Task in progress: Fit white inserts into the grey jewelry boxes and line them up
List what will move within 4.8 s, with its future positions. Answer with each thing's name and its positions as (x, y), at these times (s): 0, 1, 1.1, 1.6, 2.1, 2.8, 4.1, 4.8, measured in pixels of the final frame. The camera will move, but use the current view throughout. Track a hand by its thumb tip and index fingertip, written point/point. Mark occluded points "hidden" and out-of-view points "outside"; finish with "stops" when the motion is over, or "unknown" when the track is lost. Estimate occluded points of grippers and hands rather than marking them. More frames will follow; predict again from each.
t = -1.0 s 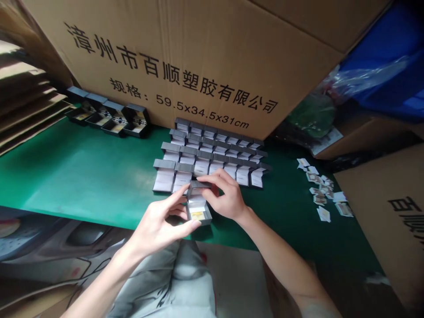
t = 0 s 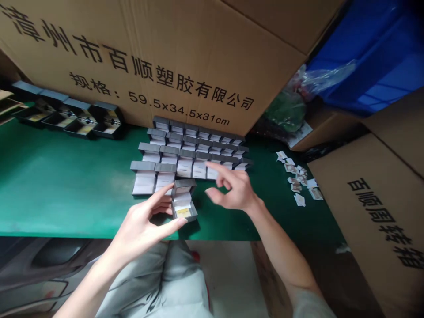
grey hinged jewelry box: (185, 201) (185, 203) (184, 203) (186, 207) stops
flat white lid insert: (183, 190) (183, 191) (183, 192) (185, 195) (187, 198) (186, 195) (190, 198) (193, 199)
white padded base insert: (295, 186) (273, 178) (269, 181) (269, 181) (261, 199) (222, 200) (201, 216) (188, 217)
left hand: (183, 217)/(175, 185) (184, 218)/(176, 185) (184, 219)/(176, 186) (184, 223)/(178, 188) (183, 226)/(182, 191) (184, 223)/(179, 188) (187, 228)/(184, 189) (186, 226)/(190, 193)
right hand: (209, 187)/(205, 166) (280, 174)/(273, 174) (276, 176)/(268, 178) (274, 181)/(275, 177) (257, 203)/(261, 201) (222, 209)/(223, 198) (212, 216)/(203, 210) (199, 218)/(192, 211)

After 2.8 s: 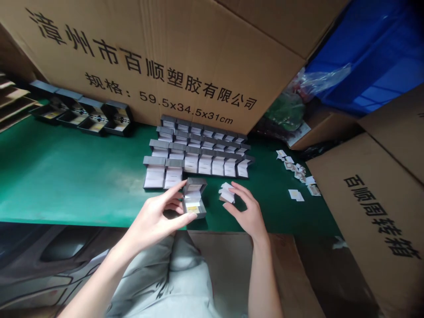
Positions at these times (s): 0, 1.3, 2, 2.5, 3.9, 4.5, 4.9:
flat white lid insert: (193, 188) (197, 191) (200, 192) (203, 192) hidden hidden hidden
white padded base insert: (227, 193) (210, 205) (197, 207) stops
left hand: (192, 213)/(186, 182) (196, 218)/(191, 184) (195, 216)/(197, 186) (195, 214)/(191, 204) (194, 212)/(186, 200) stops
right hand: (226, 202)/(226, 192) (219, 206)/(210, 202) (206, 209)/(199, 203) (206, 207)/(200, 201) (203, 207)/(199, 202) (202, 206)/(196, 203) (202, 205)/(195, 203)

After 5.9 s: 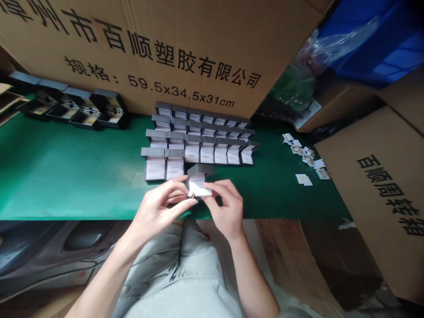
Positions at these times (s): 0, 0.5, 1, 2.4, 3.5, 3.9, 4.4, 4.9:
flat white lid insert: (197, 178) (197, 177) (197, 177) (196, 177) (201, 182) (204, 183) stops
white padded base insert: (199, 189) (199, 187) (198, 186) (196, 188) (203, 193) (203, 193) (204, 198) (205, 199)
left hand: (192, 203)/(186, 196) (191, 200)/(186, 197) (190, 196)/(188, 195) (191, 192)/(191, 183) (194, 195)/(199, 189) (196, 197)/(200, 192) (198, 202)/(200, 197) (196, 199)/(198, 199)
right hand: (205, 192)/(200, 187) (200, 190)/(198, 186) (205, 192)/(196, 182) (202, 194)/(196, 186) (209, 197)/(204, 193) (210, 197)/(206, 192) (211, 199)/(206, 195) (212, 199)/(207, 196)

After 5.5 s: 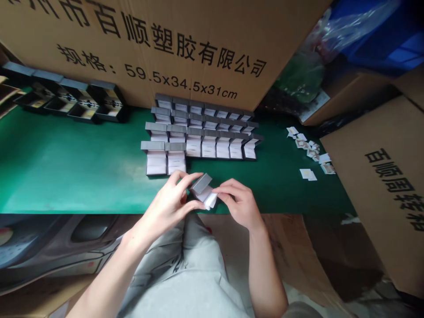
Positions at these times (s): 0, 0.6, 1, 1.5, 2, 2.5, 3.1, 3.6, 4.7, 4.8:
white padded base insert: (210, 201) (209, 196) (210, 199) (210, 199) (208, 197) (205, 197) stops
left hand: (208, 202)/(201, 176) (203, 201)/(203, 171) (204, 199)/(203, 173) (201, 199)/(202, 176) (199, 200)/(201, 172) (200, 199)/(202, 171) (204, 202)/(202, 169) (210, 207)/(201, 168) (206, 207)/(202, 170) (206, 206)/(202, 170)
right hand: (219, 191)/(211, 193) (213, 203)/(206, 189) (213, 204)/(206, 194) (210, 203)/(207, 197) (209, 204)/(205, 190) (212, 194)/(203, 195) (213, 196)/(214, 202) (210, 198)/(206, 203) (213, 198)/(205, 197) (213, 197)/(204, 195)

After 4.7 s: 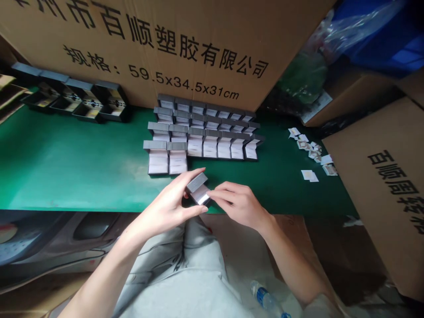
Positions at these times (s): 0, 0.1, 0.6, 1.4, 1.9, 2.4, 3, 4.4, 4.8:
left hand: (207, 206)/(204, 170) (207, 205)/(203, 169) (207, 204)/(204, 170) (208, 206)/(203, 168) (204, 203)/(202, 170) (200, 197)/(199, 167) (206, 201)/(199, 168) (201, 198)/(200, 164) (203, 202)/(201, 165)

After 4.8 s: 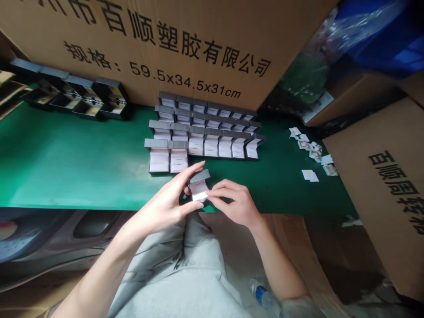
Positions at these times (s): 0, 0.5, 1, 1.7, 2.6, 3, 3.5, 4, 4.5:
right hand: (210, 196)/(204, 196) (211, 199)/(204, 198) (210, 201)/(203, 200) (211, 198)/(203, 199) (219, 198)/(203, 191) (215, 197)/(202, 192) (216, 193)/(205, 191) (210, 191)/(208, 191) (214, 193)/(203, 194)

